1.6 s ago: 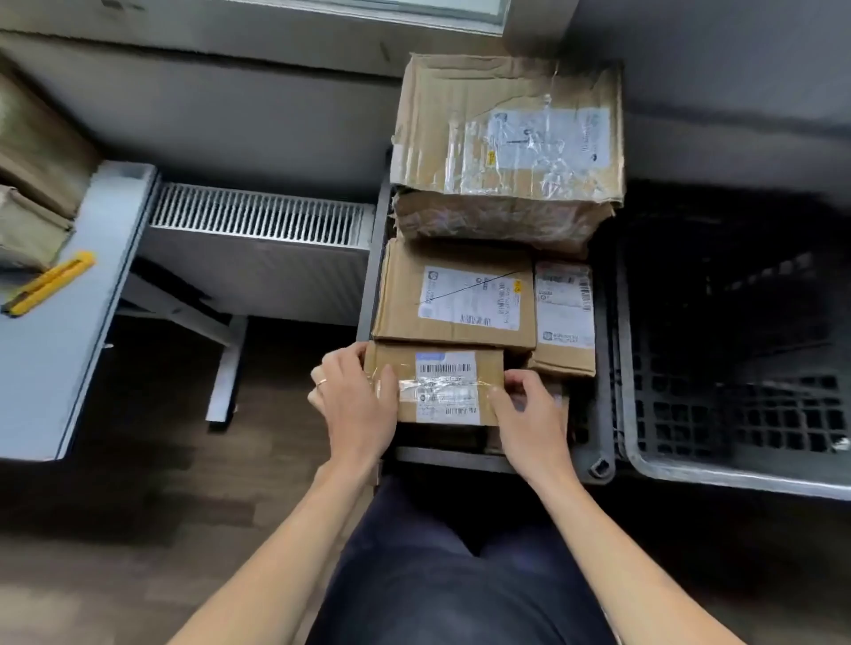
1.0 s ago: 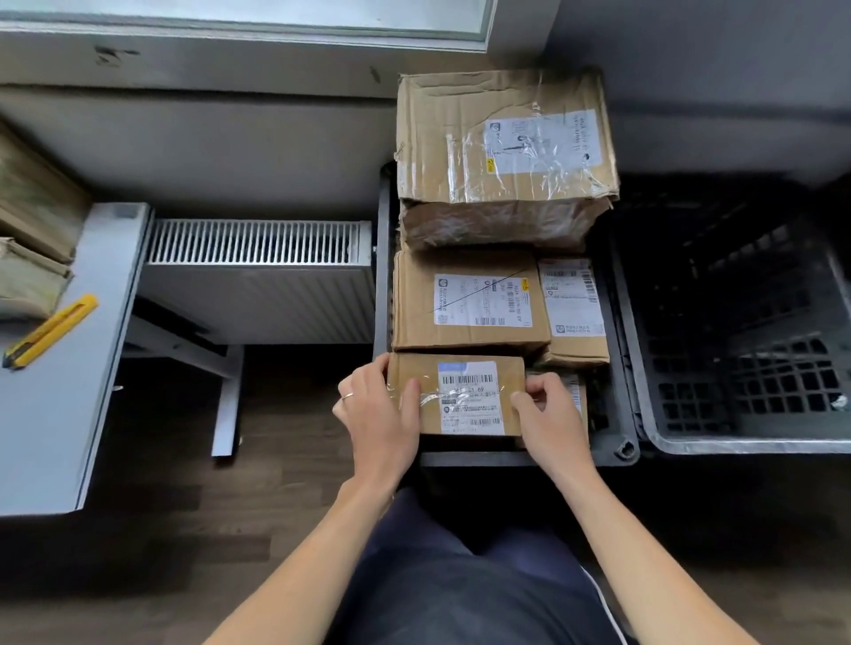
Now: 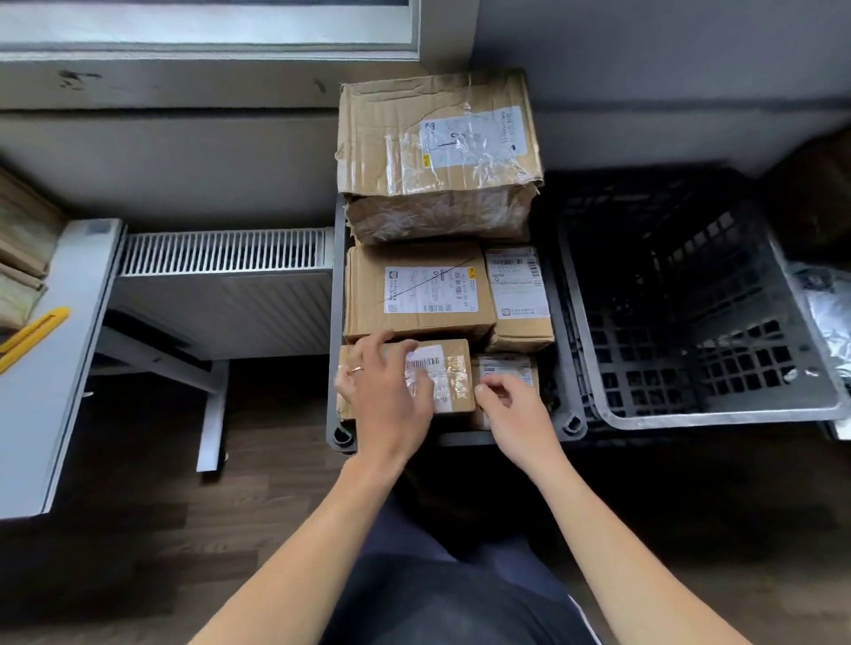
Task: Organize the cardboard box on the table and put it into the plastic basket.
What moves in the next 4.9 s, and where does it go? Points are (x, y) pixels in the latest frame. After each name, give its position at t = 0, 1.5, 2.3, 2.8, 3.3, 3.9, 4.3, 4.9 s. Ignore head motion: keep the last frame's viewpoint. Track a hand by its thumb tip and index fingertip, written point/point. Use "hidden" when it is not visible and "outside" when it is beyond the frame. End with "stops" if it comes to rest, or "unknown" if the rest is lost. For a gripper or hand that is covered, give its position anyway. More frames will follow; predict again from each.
small taped box with blue-marked label: (410, 379) (383, 363) (383, 363) hidden hidden hidden hidden hidden
left hand: (420, 371)/(414, 348) (555, 415)/(557, 390) outside outside outside outside outside outside
right hand: (481, 385)/(478, 380) (591, 402)/(579, 390) outside outside outside outside outside outside

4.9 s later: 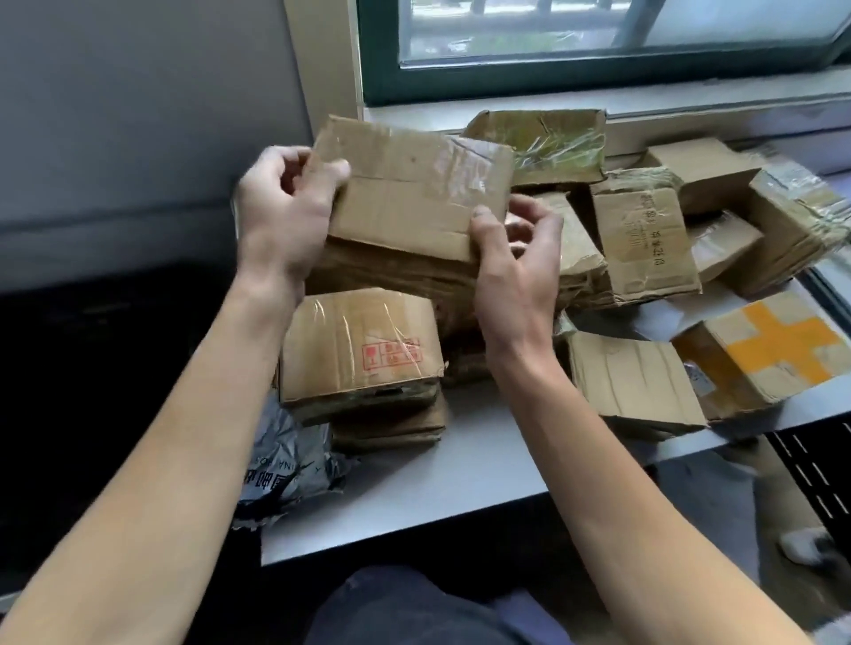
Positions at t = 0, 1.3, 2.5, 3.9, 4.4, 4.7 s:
brown box with large white shipping label: (406, 206) (504, 461) (507, 454) (499, 461) (497, 458) (500, 472)
left hand: (340, 155)/(329, 156) (467, 477)/(447, 463) (460, 474)/(465, 463) (460, 491)/(452, 490) (462, 488)/(443, 441) (470, 483)/(467, 506)
right hand: (481, 204)/(504, 197) (556, 451)/(549, 417) (552, 455)/(541, 442) (560, 466)/(553, 443) (560, 455)/(566, 472) (543, 451)/(546, 430)

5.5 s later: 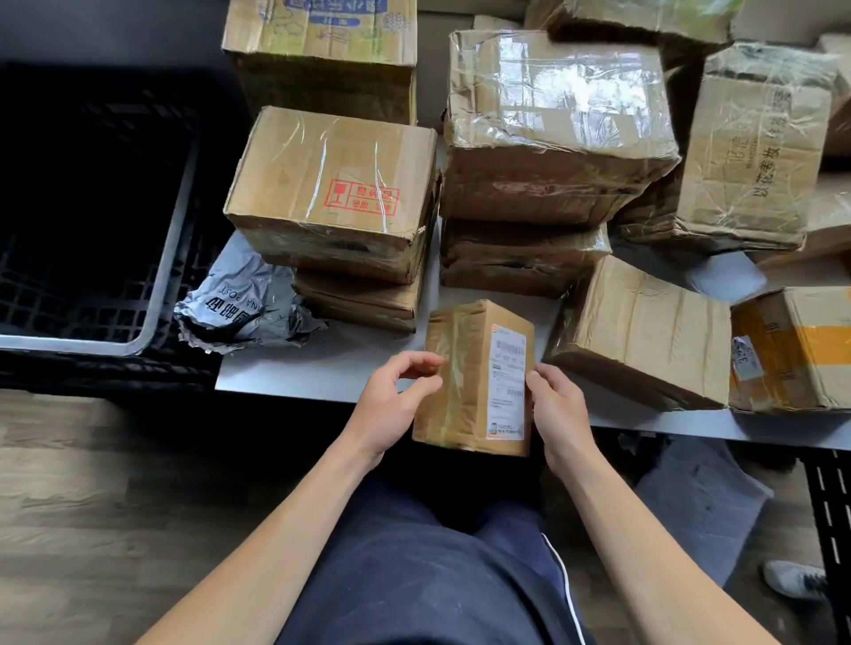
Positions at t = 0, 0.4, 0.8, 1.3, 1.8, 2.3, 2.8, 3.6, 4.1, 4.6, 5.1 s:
brown box with large white shipping label: (476, 379) (472, 381) (438, 413) (343, 486) (80, 457) outside outside outside outside outside outside
left hand: (437, 380)/(443, 366) (425, 381)/(432, 380) (408, 398)/(393, 404) (281, 521)/(282, 496) outside outside outside outside outside outside outside
right hand: (531, 374)/(515, 368) (504, 379)/(500, 385) (481, 412)/(483, 428) (374, 483)/(373, 455) (60, 455)/(87, 428) outside outside outside outside outside outside

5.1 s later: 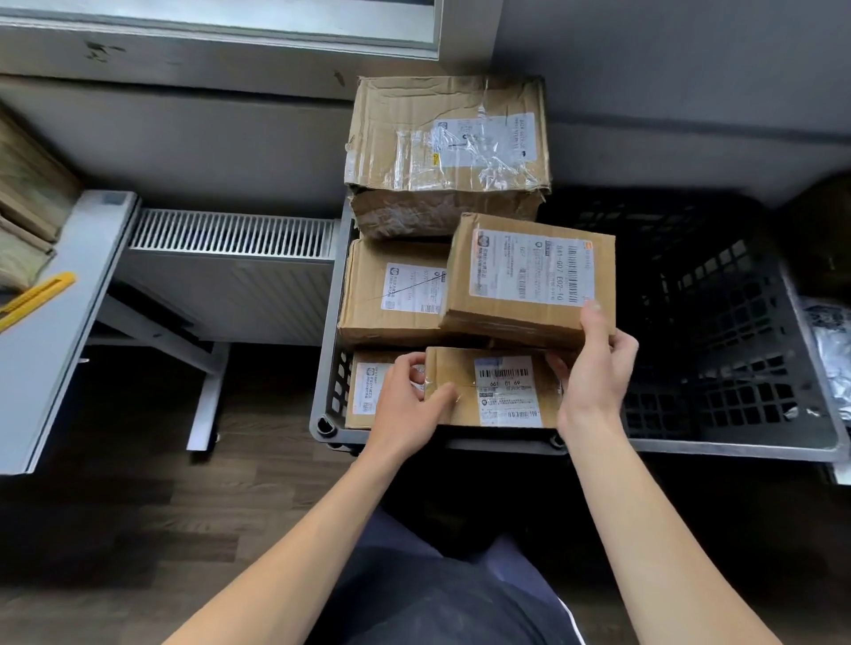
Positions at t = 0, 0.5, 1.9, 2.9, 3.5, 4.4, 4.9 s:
small taped box with blue-marked label: (492, 388) (485, 388) (400, 374) (404, 385) (410, 372) (401, 371) (401, 371)
brown box with large white shipping label: (531, 282) (423, 256) (406, 253) stops
left hand: (451, 385)/(432, 357) (455, 379)/(430, 362) (338, 339)/(341, 366) (345, 349)/(343, 355) (359, 341)/(347, 340) (486, 434)/(482, 411) (531, 421)/(504, 373)
right hand: (588, 300)/(587, 322) (473, 264)/(485, 287) (471, 358)/(466, 351) (462, 368)/(461, 398) (466, 354)/(467, 380) (495, 326)/(520, 300) (494, 327)/(522, 299)

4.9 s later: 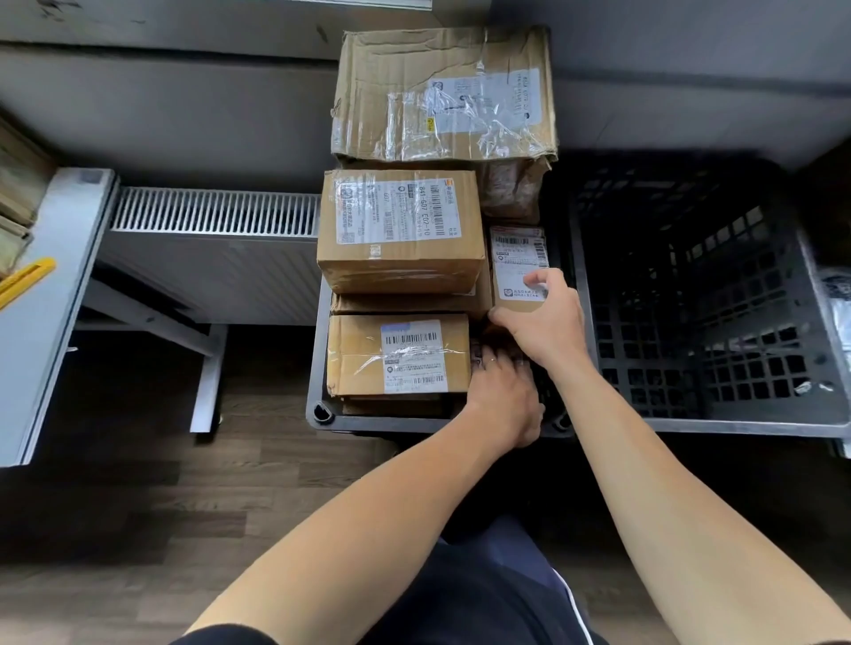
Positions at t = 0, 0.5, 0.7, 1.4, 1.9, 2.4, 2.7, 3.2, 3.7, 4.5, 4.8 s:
small flat labelled box: (495, 362) (499, 363) (493, 362) (494, 365) (491, 362) (500, 384) (500, 384) (500, 384) (500, 384) hidden hidden
left hand: (535, 403)/(507, 354) (531, 398)/(510, 371) (522, 391)/(509, 373) (512, 413)/(506, 400) (528, 407)/(514, 391) (426, 344)/(427, 335) (424, 354)/(426, 338) (617, 405)/(610, 377) outside outside outside
right hand: (496, 307)/(525, 277) (507, 296)/(534, 270) (503, 302)/(528, 280) (490, 324)/(518, 287) (487, 320)/(514, 269) (467, 348)/(469, 345) (451, 358)/(456, 352) (682, 389)/(674, 380) outside outside outside

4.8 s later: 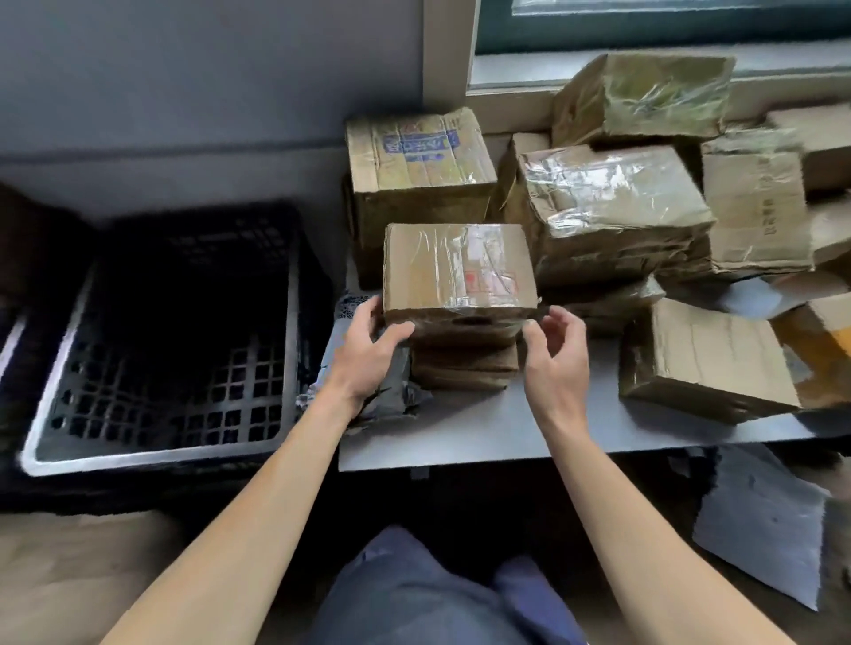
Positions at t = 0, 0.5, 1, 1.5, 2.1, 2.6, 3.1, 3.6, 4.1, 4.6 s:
large worn box with shiny clear tape: (609, 210) (609, 210) (609, 210) (609, 210) (606, 203) (685, 199) (722, 319) (691, 406) (625, 436) (604, 427)
left hand: (412, 323)/(384, 299) (451, 332)/(417, 314) (433, 308)/(413, 286) (580, 228)/(585, 188) (624, 201)/(566, 177) (638, 142)/(616, 147) (705, 293)/(658, 287) (645, 401)/(628, 388) (600, 428)/(549, 404) (577, 421)/(548, 405)
right hand: (529, 321)/(544, 308) (549, 313)/(549, 298) (535, 309)/(538, 292) (628, 273)/(618, 264) (708, 208)/(695, 193) (838, 154)/(823, 168) outside (838, 426)/(826, 397) (710, 420)/(731, 391) (668, 414)/(669, 390)

